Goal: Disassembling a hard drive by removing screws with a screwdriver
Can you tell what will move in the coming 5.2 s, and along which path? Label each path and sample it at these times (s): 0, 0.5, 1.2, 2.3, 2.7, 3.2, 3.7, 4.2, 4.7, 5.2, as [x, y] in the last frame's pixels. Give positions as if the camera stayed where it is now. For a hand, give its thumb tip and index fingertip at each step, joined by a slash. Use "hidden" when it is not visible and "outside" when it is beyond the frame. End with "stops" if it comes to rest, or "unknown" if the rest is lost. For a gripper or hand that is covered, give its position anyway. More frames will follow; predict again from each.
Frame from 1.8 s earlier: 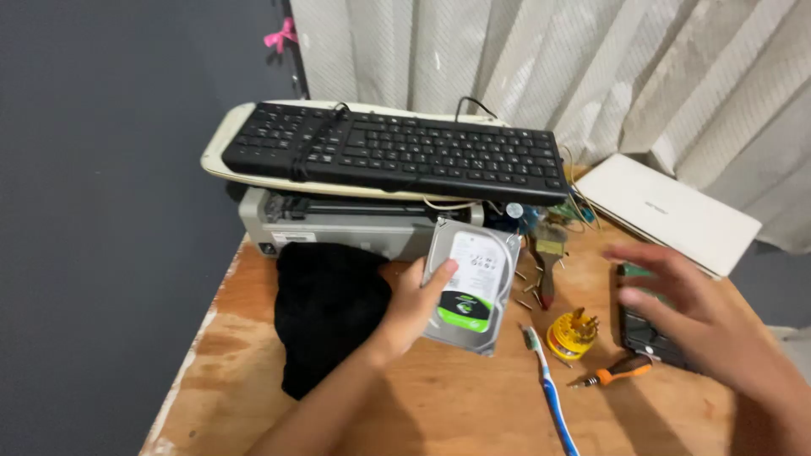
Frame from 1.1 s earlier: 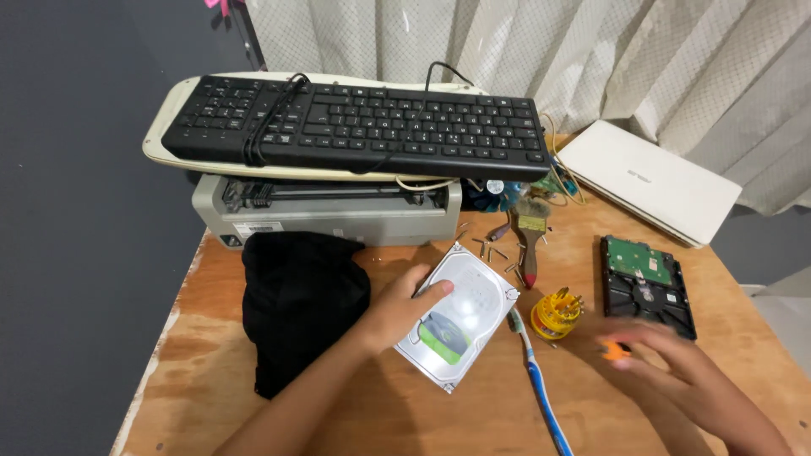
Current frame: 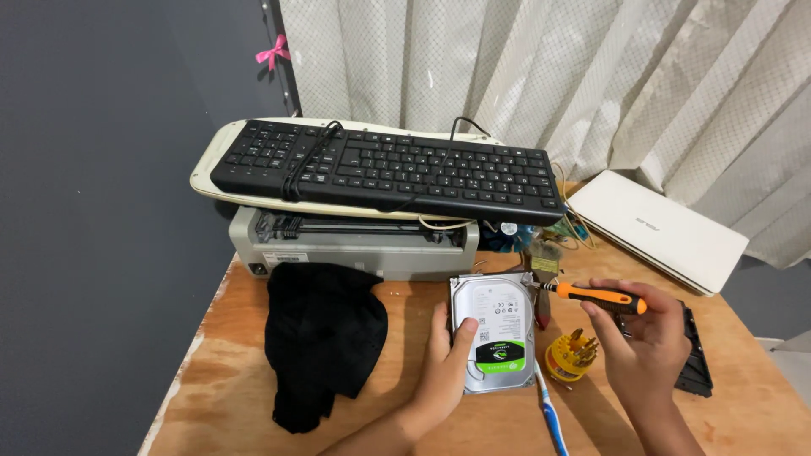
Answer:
silver hard drive with green label: [494, 333] [497, 329] [497, 321] [476, 346] [491, 340] [487, 325] stops
orange and black screwdriver: [593, 295] [591, 296] [586, 305] [696, 271] [692, 272] [682, 271] [646, 275] [618, 285] [683, 265] [675, 266]
small metal screwdriver bit: [532, 285] [534, 285] [529, 280] [642, 240] [637, 242] [625, 242] [589, 256] hidden hidden hidden
left hand: [470, 320]/[469, 306] [471, 320]/[468, 308] [475, 331]/[466, 307] [446, 310]/[440, 314] [489, 339]/[437, 276] [498, 357]/[445, 282] [505, 358]/[448, 287] [561, 282]/[562, 275] [494, 296]/[506, 299] [510, 313]/[522, 310]
right hand: [588, 307]/[624, 288] [586, 308]/[620, 289] [577, 310]/[604, 297] [711, 276]/[716, 274] [706, 277]/[709, 273] [694, 276]/[701, 270] [656, 279]/[664, 272] [619, 299]/[627, 275] [684, 275]/[698, 262] [678, 274]/[692, 261]

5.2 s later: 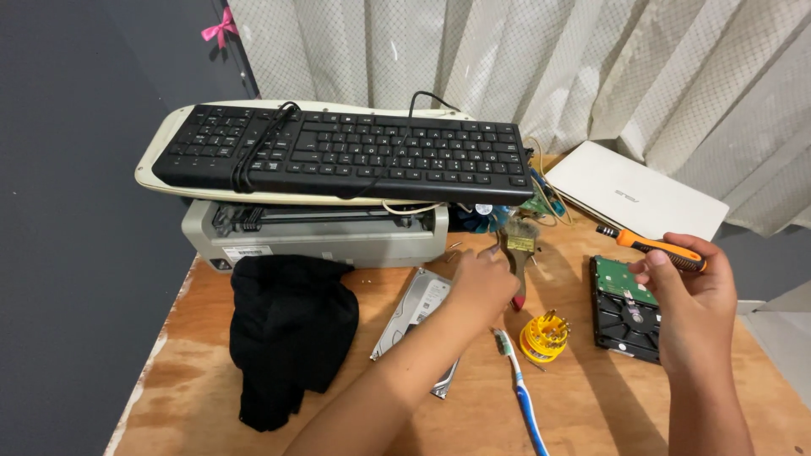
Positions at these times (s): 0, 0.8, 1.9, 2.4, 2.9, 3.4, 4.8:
silver hard drive with green label: [417, 327] [417, 327] [417, 327] [417, 327] [419, 357] [430, 368] [386, 199]
orange and black screwdriver: [651, 247] [600, 275] [590, 274] [618, 259] [610, 257] [604, 258] [680, 157]
small metal screwdriver bit: hidden hidden [563, 274] [583, 242] [574, 240] [565, 237] [573, 130]
left hand: [489, 297]/[502, 293] [530, 272]/[527, 270] [566, 281]/[557, 263] [453, 327]/[416, 275] [457, 345]/[423, 269] [462, 347]/[429, 259] [471, 167]/[433, 120]
right hand: [657, 253]/[671, 238] [604, 282]/[625, 266] [603, 280]/[590, 262] [636, 268]/[619, 251] [627, 264]/[617, 254] [618, 259]/[617, 286] [684, 177]/[729, 141]

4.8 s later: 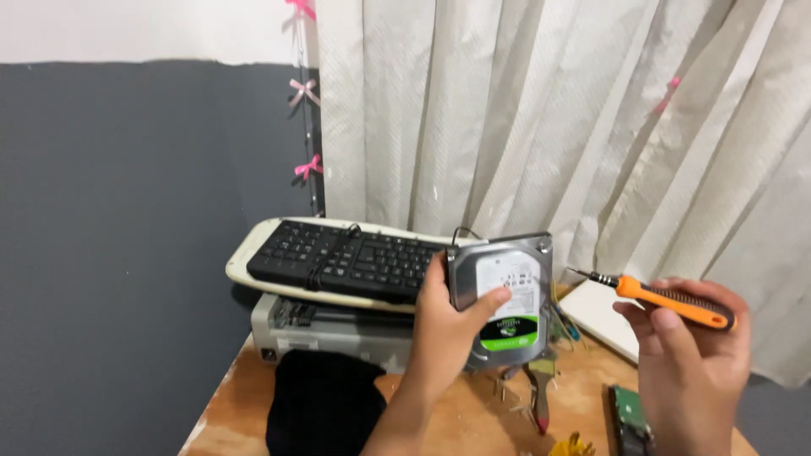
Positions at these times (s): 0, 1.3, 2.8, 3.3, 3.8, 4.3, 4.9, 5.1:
silver hard drive with green label: [501, 301] [508, 286] [484, 299] [484, 296] stops
orange and black screwdriver: [659, 298] [605, 299] [575, 302] [568, 301] [583, 297] [581, 298] [560, 305] [558, 306]
small metal screwdriver bit: [578, 271] [541, 263] [522, 282] [516, 278] [525, 270] [525, 271] [514, 272] [511, 274]
tiny silver screw: [545, 248] [535, 259] [513, 279] [509, 272] [516, 266] [515, 266] [508, 266] [505, 269]
left hand: [504, 290]/[475, 254] [499, 298]/[471, 264] [483, 308]/[464, 272] [482, 303]/[459, 266] [484, 301]/[456, 264] [484, 301]/[456, 263] [479, 302]/[458, 266] [476, 303]/[458, 268]
right hand: [664, 313]/[691, 289] [594, 306]/[622, 290] [580, 321]/[584, 297] [567, 313]/[581, 303] [587, 305]/[596, 290] [586, 306]/[594, 290] [554, 314]/[570, 309] [554, 306]/[565, 311]

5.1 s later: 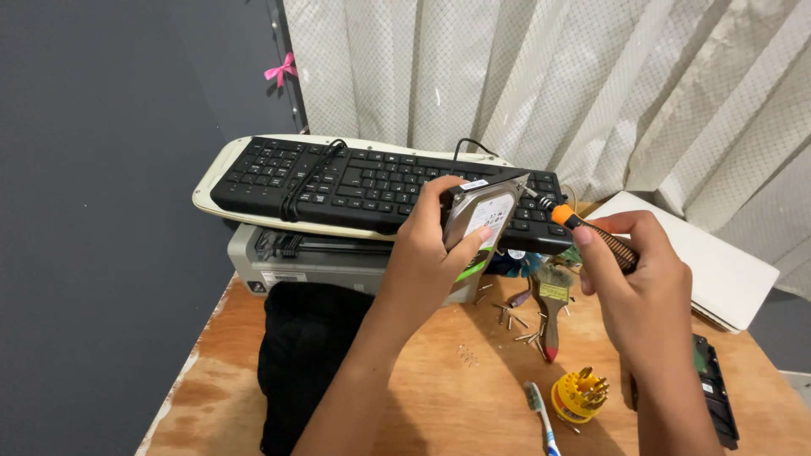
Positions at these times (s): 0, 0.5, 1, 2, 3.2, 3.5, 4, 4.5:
silver hard drive with green label: [480, 234] [477, 234] [476, 233] [481, 238] [492, 243] [487, 240] [492, 243] [500, 248]
orange and black screwdriver: [588, 232] [589, 227] [584, 228] [580, 237] [590, 245] [578, 244] [583, 246] [592, 251]
small metal screwdriver bit: [530, 193] [530, 191] [529, 192] [537, 202] [544, 213] [539, 207] [545, 211] [552, 211]
tiny silver screw: [522, 186] [521, 183] [520, 183] [528, 194] [536, 204] [531, 200] [538, 203] [546, 205]
left hand: [483, 231]/[462, 188] [480, 232]/[459, 186] [476, 231]/[457, 187] [480, 236]/[458, 190] [493, 246]/[474, 197] [489, 240]/[469, 192] [493, 244]/[475, 196] [503, 248]/[485, 198]
right hand: [583, 232]/[596, 238] [580, 240]/[601, 225] [598, 237]/[595, 221] [593, 234]/[587, 223] [574, 246]/[586, 236] [588, 239]/[574, 235] [588, 237]/[576, 228] [563, 246]/[583, 237]

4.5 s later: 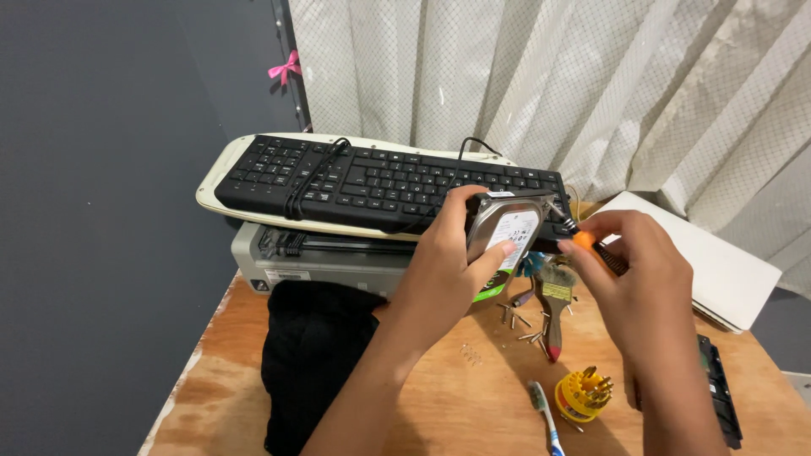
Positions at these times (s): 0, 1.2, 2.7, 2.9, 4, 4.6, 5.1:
silver hard drive with green label: [504, 247] [499, 245] [513, 262] [513, 263] [522, 274] stops
orange and black screwdriver: [596, 250] [647, 204] [638, 214] [649, 214] [661, 213] [656, 208] [665, 209]
small metal screwdriver bit: [556, 210] [558, 185] [566, 205] [567, 205] [578, 214] [577, 217] [582, 220]
tiny silver screw: [550, 204] [545, 184] [558, 203] [558, 204] [566, 214] [569, 218] [573, 221]
left hand: [508, 247]/[489, 196] [503, 230]/[470, 186] [517, 241]/[483, 196] [518, 242]/[481, 195] [528, 250]/[497, 206] [531, 252]/[499, 209] [532, 255]/[503, 213]
right hand: [567, 245]/[587, 236] [654, 214]/[704, 198] [668, 223]/[727, 222] [688, 218]/[742, 217] [706, 219]/[742, 203] [681, 212]/[753, 185] [698, 226]/[776, 216]

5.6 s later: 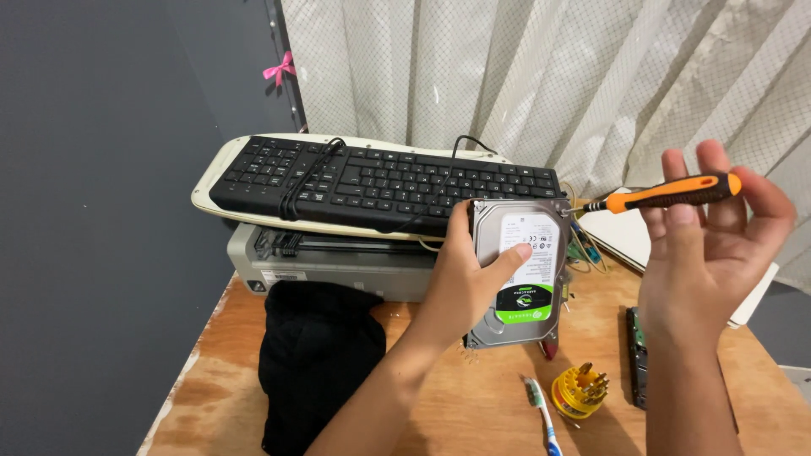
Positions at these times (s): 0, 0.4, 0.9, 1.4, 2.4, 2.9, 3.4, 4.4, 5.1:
silver hard drive with green label: [520, 271] [523, 275] [525, 274] [536, 262] [534, 266] [525, 264] [528, 274] [499, 256] [551, 314]
orange and black screwdriver: [659, 195] [664, 214] [737, 224] [628, 239] [626, 235] [620, 235] hidden hidden [660, 240]
small metal screwdriver bit: [574, 209] [580, 217] [661, 244] hidden hidden hidden hidden hidden hidden
tiny silver screw: [564, 212] [570, 218] [571, 218] [579, 217] [581, 219] [576, 224] hidden hidden hidden
left hand: [525, 246]/[500, 209] [530, 251]/[502, 210] [531, 251]/[501, 209] [539, 258]/[516, 210] [538, 257]/[513, 208] [528, 257]/[503, 209] [533, 262]/[511, 215] [513, 242]/[483, 192] [562, 297]/[547, 234]
right hand: [680, 202]/[739, 183] [665, 208]/[748, 225] [721, 235]/[765, 199] [585, 223]/[589, 229] [583, 229]/[587, 214] [576, 229]/[588, 231] [625, 314]/[626, 313] [532, 307]/[525, 296] [660, 251]/[737, 231]

